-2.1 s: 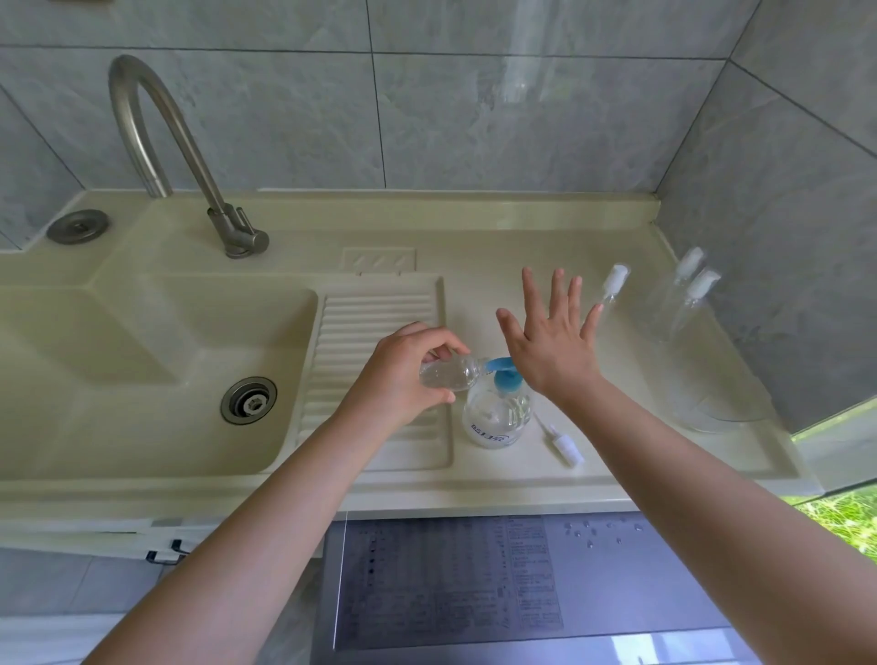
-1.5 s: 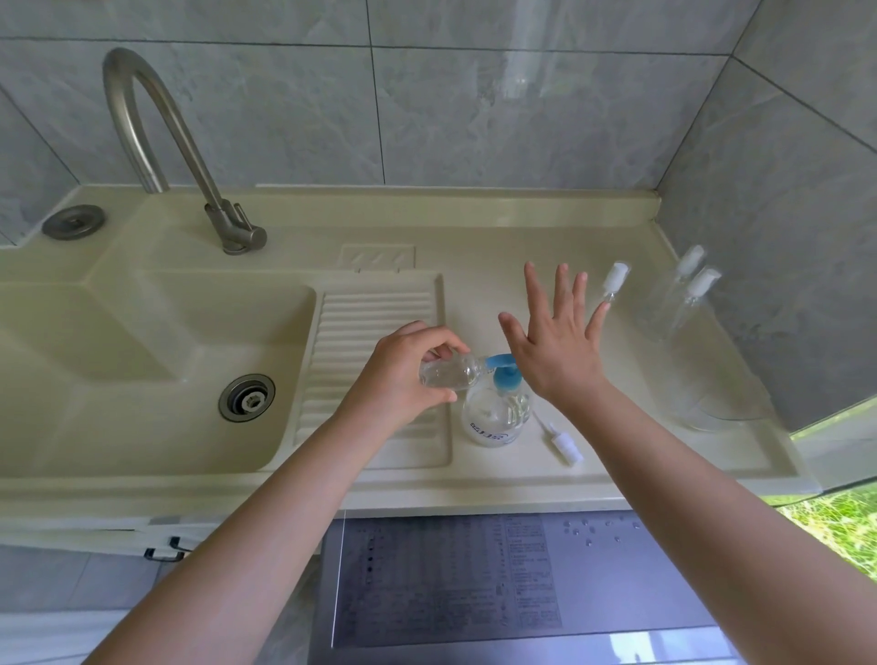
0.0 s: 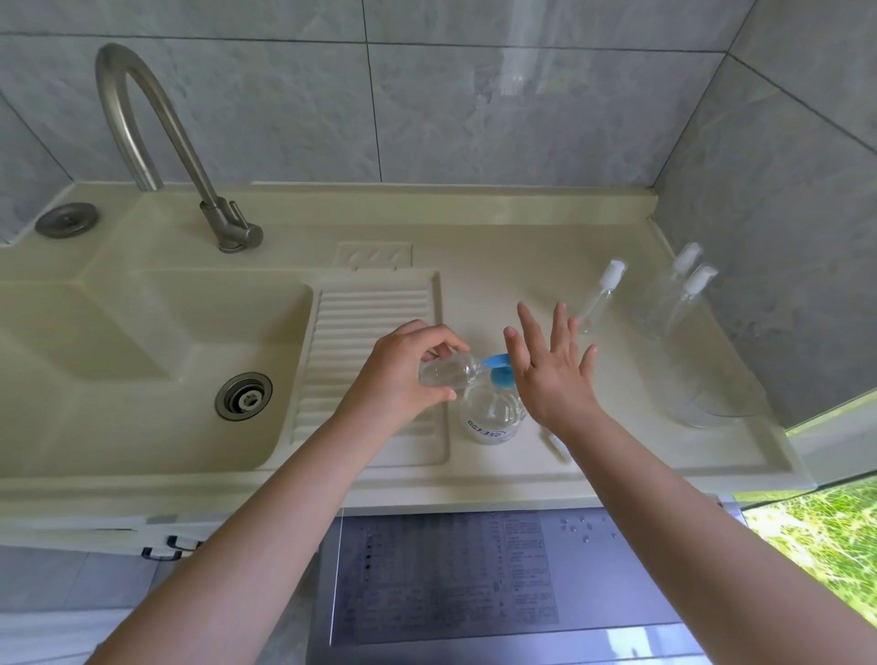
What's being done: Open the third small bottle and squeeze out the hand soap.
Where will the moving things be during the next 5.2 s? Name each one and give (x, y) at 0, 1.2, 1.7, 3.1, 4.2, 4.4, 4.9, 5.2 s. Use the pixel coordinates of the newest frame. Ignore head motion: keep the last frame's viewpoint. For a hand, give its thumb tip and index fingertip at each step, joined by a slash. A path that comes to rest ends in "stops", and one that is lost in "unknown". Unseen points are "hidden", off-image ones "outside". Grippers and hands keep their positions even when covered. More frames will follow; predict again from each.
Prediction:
right hand: (513, 338)/(524, 305) (510, 329)/(531, 301) (510, 326)/(524, 300) (517, 328)/(524, 301) (515, 335)/(522, 308) (513, 327)/(532, 303) (511, 328)/(537, 294) (508, 329)/(541, 288)

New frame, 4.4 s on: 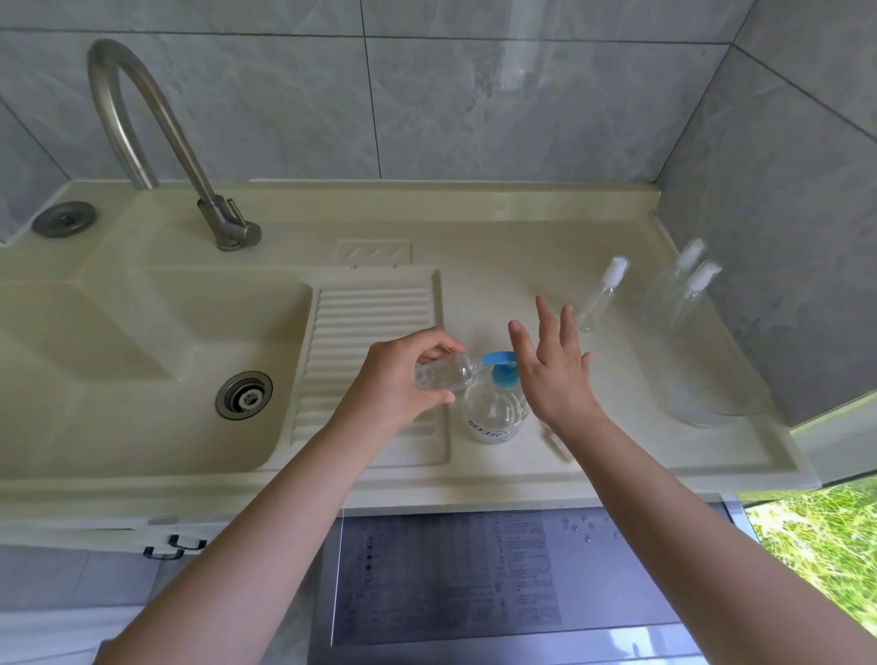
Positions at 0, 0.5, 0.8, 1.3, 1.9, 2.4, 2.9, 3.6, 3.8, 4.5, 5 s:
right hand: (514, 326)/(533, 302) (512, 327)/(538, 293) (509, 329)/(542, 287) (509, 323)/(560, 271) (513, 333)/(546, 288) (519, 337)/(539, 301) (519, 335)/(536, 298) (516, 329)/(539, 297) (515, 335)/(536, 298) (511, 331)/(545, 289) (514, 334)/(526, 306)

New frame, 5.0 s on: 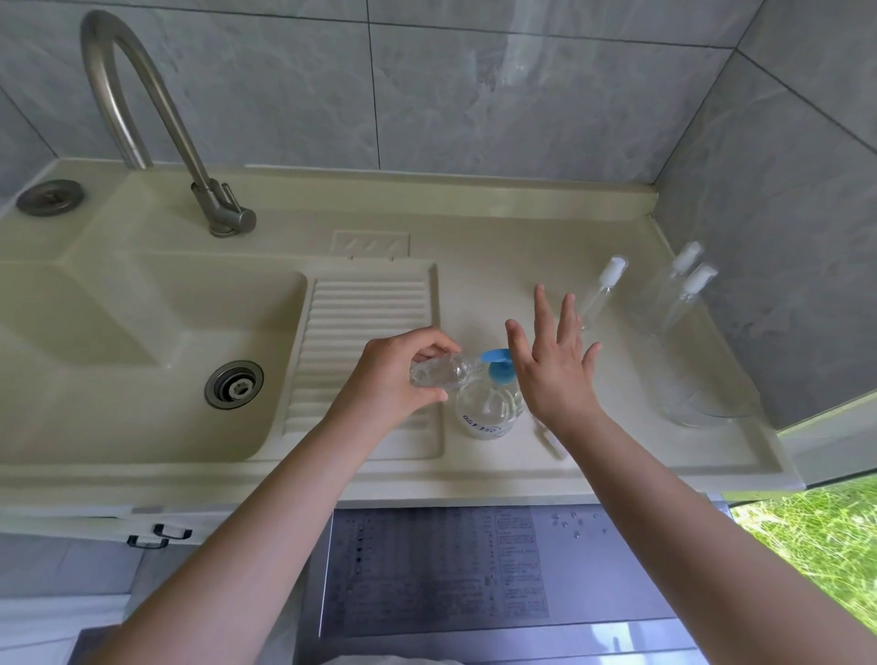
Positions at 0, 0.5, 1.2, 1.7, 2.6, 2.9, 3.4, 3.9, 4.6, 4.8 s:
right hand: (513, 329)/(524, 302) (513, 327)/(532, 290) (514, 330)/(531, 296) (515, 329)/(543, 292) (510, 322)/(541, 280) (517, 327)/(531, 288) (514, 326)/(535, 284) (516, 327)/(543, 288) (517, 329)/(534, 286) (513, 325)/(541, 284)

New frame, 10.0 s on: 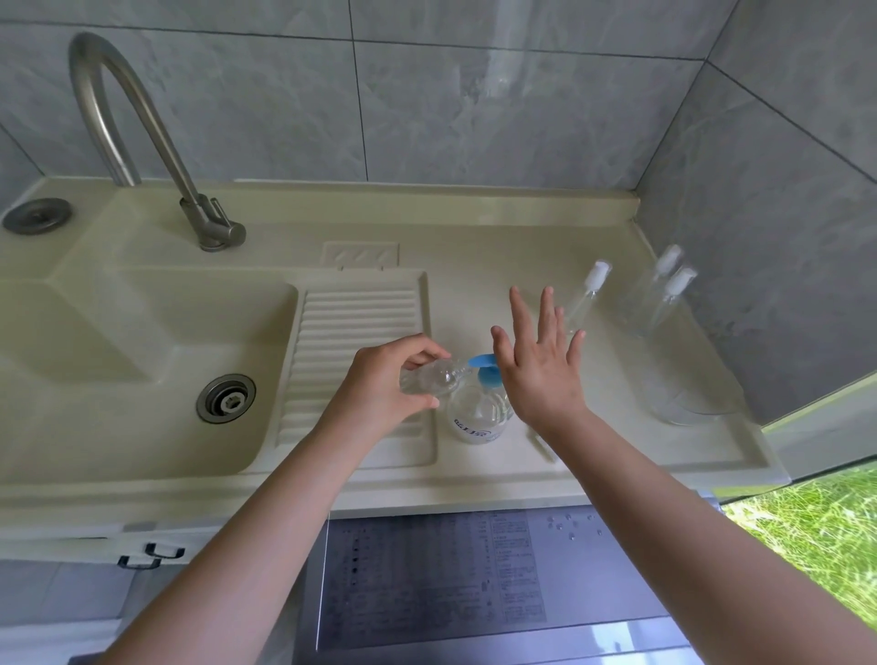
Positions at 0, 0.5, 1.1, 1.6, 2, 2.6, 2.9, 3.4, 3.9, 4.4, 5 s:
right hand: (499, 331)/(519, 289) (500, 330)/(521, 288) (503, 326)/(518, 281) (505, 329)/(516, 288) (501, 326)/(519, 283) (504, 329)/(512, 288) (500, 325)/(522, 283) (499, 312)/(521, 274) (486, 311)/(502, 275) (491, 305)/(506, 267) (494, 310)/(506, 270)

